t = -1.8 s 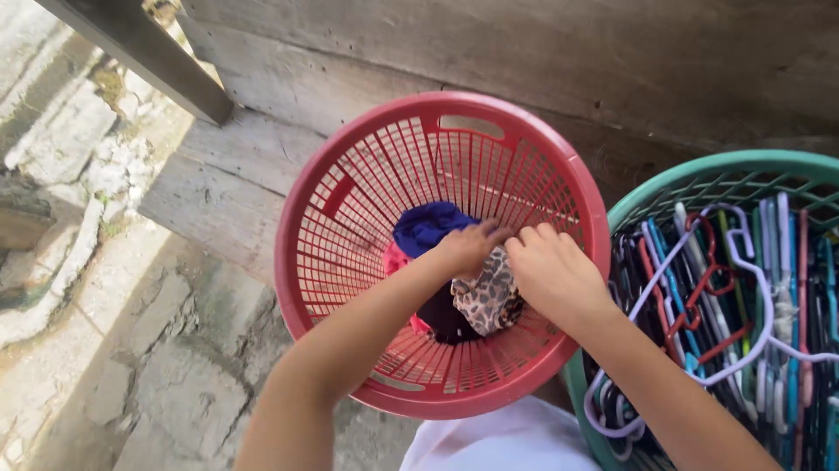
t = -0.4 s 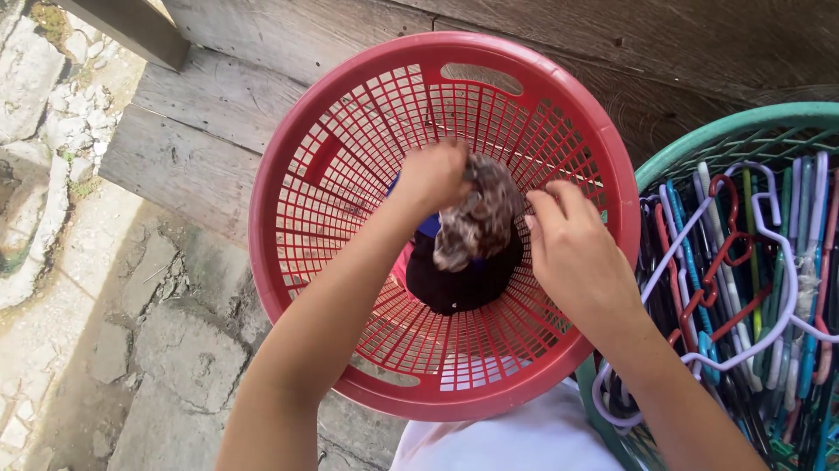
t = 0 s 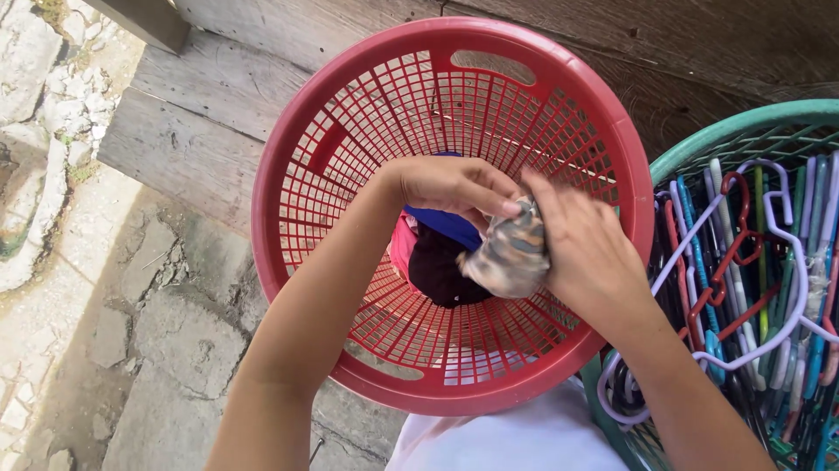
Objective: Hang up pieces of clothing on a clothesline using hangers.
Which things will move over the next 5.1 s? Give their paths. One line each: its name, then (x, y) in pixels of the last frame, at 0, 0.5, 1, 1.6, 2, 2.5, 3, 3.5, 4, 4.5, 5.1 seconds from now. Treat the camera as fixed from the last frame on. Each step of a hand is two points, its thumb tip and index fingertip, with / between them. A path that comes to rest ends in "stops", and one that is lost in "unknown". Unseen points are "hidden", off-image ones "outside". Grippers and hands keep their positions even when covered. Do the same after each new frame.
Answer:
leopard-print shorts: (511, 251) (533, 213) (564, 210) (599, 216) (551, 203) (478, 165) (459, 212) (514, 327) (659, 439) outside outside
black garment: (439, 267) (464, 277) (481, 161) (404, 209) (440, 260) (441, 288) (441, 288) (441, 288) (441, 288) (441, 288) hidden
left hand: (513, 198)/(518, 208) (460, 290)/(455, 285) (464, 98)/(457, 92) (438, 129)/(437, 125) (507, 256)/(537, 217) (458, 191)/(457, 182) (353, 264)/(336, 172) (497, 392)/(430, 323) (449, 463)/(460, 421) outside outside
right hand: (520, 247)/(534, 177) (541, 230)/(570, 154) (565, 213)/(597, 147) (607, 204)/(634, 158) (570, 204)/(587, 159) (520, 180)/(529, 132) (519, 157)/(505, 132) (690, 358)/(517, 301) outside outside/(744, 418) outside/(457, 442)

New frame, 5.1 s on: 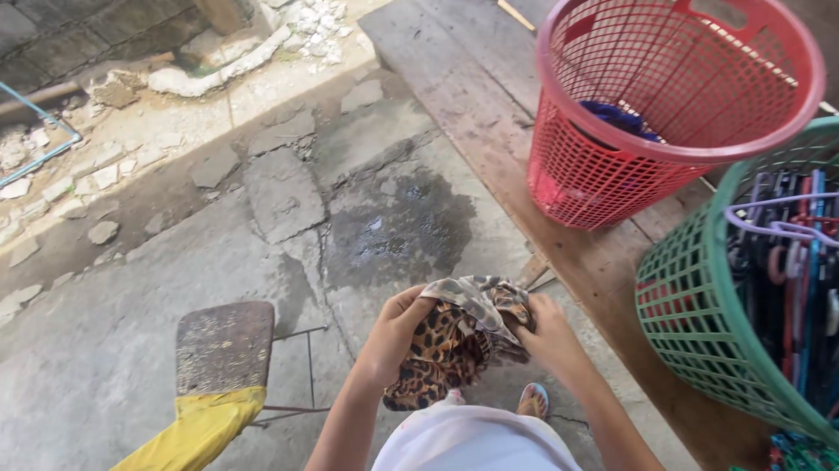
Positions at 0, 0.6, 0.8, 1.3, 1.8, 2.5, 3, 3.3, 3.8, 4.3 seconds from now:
leopard-print shorts: (456, 334) (445, 359) (454, 356) (441, 340) (417, 320) (405, 325) (476, 304) (438, 283) (496, 340) (509, 329)
left hand: (431, 293)/(452, 294) (461, 345)/(461, 316) (456, 341)/(459, 319) (421, 316)/(424, 306) (361, 283)/(367, 268) (323, 277)/(325, 240) (400, 275)/(408, 264) (464, 305)/(469, 293) (453, 315)/(468, 313) (464, 323)/(477, 317)
right hand: (513, 324)/(516, 301) (463, 342)/(465, 320) (468, 340)/(476, 321) (483, 341)/(482, 293) (505, 346)/(485, 288) (491, 378)/(456, 340) (534, 347)/(538, 331) (457, 330)/(478, 266) (509, 299)/(513, 256) (537, 312)/(516, 295)

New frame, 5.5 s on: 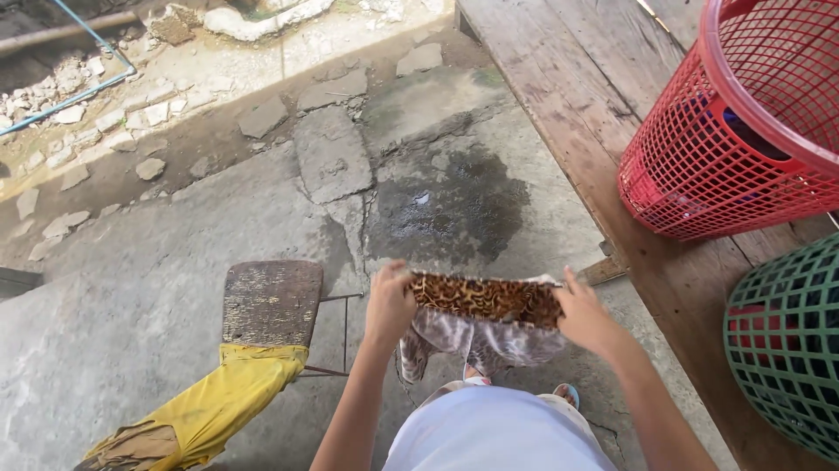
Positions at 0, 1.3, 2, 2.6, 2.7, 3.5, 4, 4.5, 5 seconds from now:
leopard-print shorts: (480, 318) (463, 246) (513, 337) (542, 334) (531, 331) (499, 397) (583, 182) (511, 347) (601, 202)
left hand: (404, 291)/(414, 280) (494, 295)/(499, 303) (488, 329)/(495, 323) (446, 320)/(464, 315) (440, 308)/(459, 303) (419, 365)/(424, 363) (397, 228)/(396, 207) (424, 325)/(440, 313) (435, 229)/(426, 196)
right hand: (566, 321)/(549, 299) (499, 312)/(505, 243) (511, 281)/(497, 259) (634, 327)/(623, 333) (636, 342)/(615, 332) (601, 414)/(571, 401) (666, 279)/(650, 256) (597, 354)/(582, 336) (596, 320)/(597, 293)

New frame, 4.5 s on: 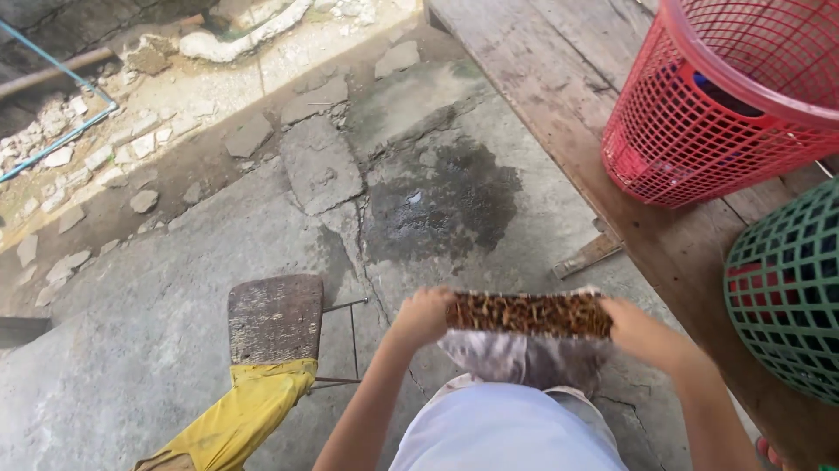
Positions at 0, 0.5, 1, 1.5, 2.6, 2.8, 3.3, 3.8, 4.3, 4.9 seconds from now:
leopard-print shorts: (527, 330) (602, 172) (584, 359) (710, 447) outside outside outside outside outside outside
left hand: (438, 319)/(452, 305) (444, 217)/(432, 185) (498, 329)/(529, 336) (673, 458)/outside outside outside outside outside outside outside
right hand: (613, 326)/(595, 311) (610, 291)/(607, 264) (663, 390)/(665, 374) outside/(702, 470) outside outside outside outside outside outside

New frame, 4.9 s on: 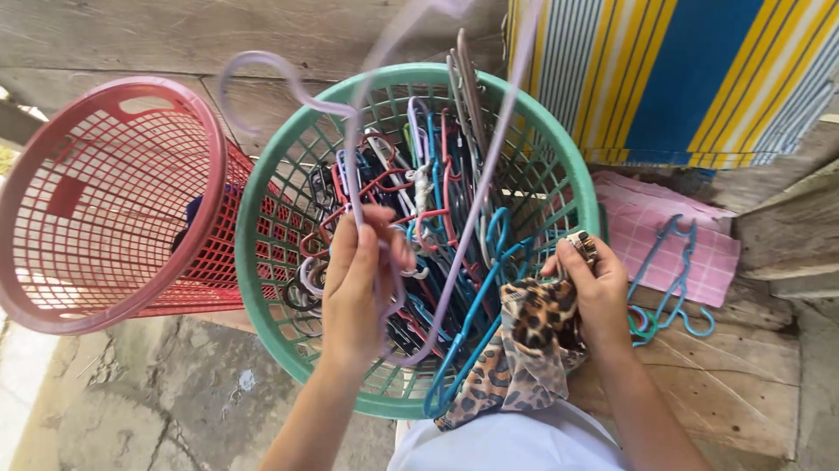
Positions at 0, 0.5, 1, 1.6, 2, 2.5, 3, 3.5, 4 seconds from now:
leopard-print shorts: (527, 340) (556, 365) (560, 348) (636, 337) (645, 338) (618, 300) (576, 294) (551, 298) (511, 327)
large lavender hanger: (426, 164) (448, 61) (434, 94) (507, 139) (490, 136) (516, 174) (492, 157) stops
large blue hanger: (478, 321) (478, 321) (544, 312) (676, 283) (698, 284) (616, 239) (569, 173) (519, 161) (499, 151)
left hand: (379, 234)/(402, 220) (479, 129)/(483, 122) (464, 158)/(465, 149) (529, 245)/(520, 236) (550, 221)/(545, 213) (507, 264)/(505, 267) (496, 302)/(495, 289) (531, 290)/(511, 253) (310, 239)/(309, 227)
right hand: (562, 246)/(560, 256) (532, 278)/(524, 274) (520, 274)/(530, 271) (692, 289)/(700, 293) (725, 303)/(735, 310) (617, 266)/(625, 269) (563, 232)/(568, 230) (518, 232)/(531, 217) (463, 297)/(471, 292)

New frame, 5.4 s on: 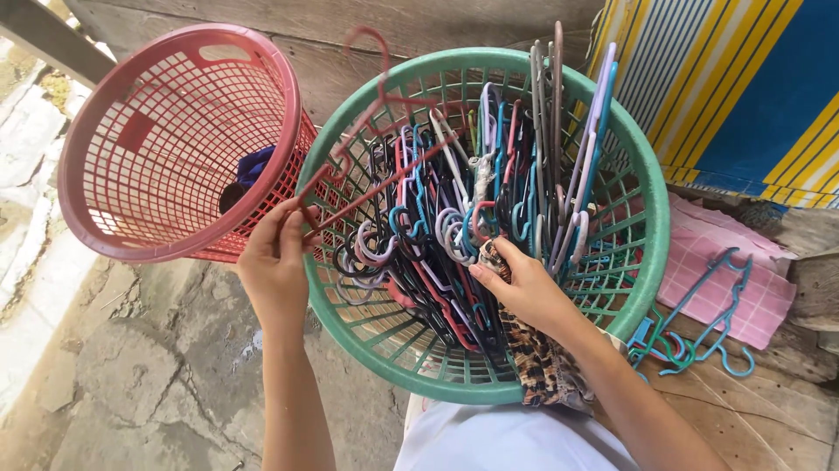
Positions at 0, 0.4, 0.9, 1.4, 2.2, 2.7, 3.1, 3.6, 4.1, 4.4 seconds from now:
leopard-print shorts: (537, 347) (532, 341) (533, 360) (605, 360) (621, 287) (617, 285) (588, 315) (575, 347) (575, 357) (580, 360)
dark red hanger: (383, 150) (371, 152) (372, 51) (569, 96) (670, 153) (612, 167) stops
black hanger: hidden hidden hidden hidden hidden hidden hidden (439, 223) (433, 207) (419, 136)
left hand: (299, 215)/(306, 200) (282, 179)/(287, 164) (270, 14)/(274, 20) (510, 273)/(530, 266) (530, 336)/(542, 308) (475, 288)/(452, 288) (471, 291)/(454, 290) (469, 272)/(456, 275) (457, 240)/(448, 242) (420, 236)/(423, 234)
right hand: (474, 269)/(484, 258) (471, 267)/(481, 249) (477, 281)/(487, 270) (588, 332)/(559, 332) (591, 242)/(600, 231) (582, 260)/(607, 239) (552, 291)/(566, 293) (505, 299)/(515, 285) (505, 303)/(517, 289) (500, 295)/(515, 295)

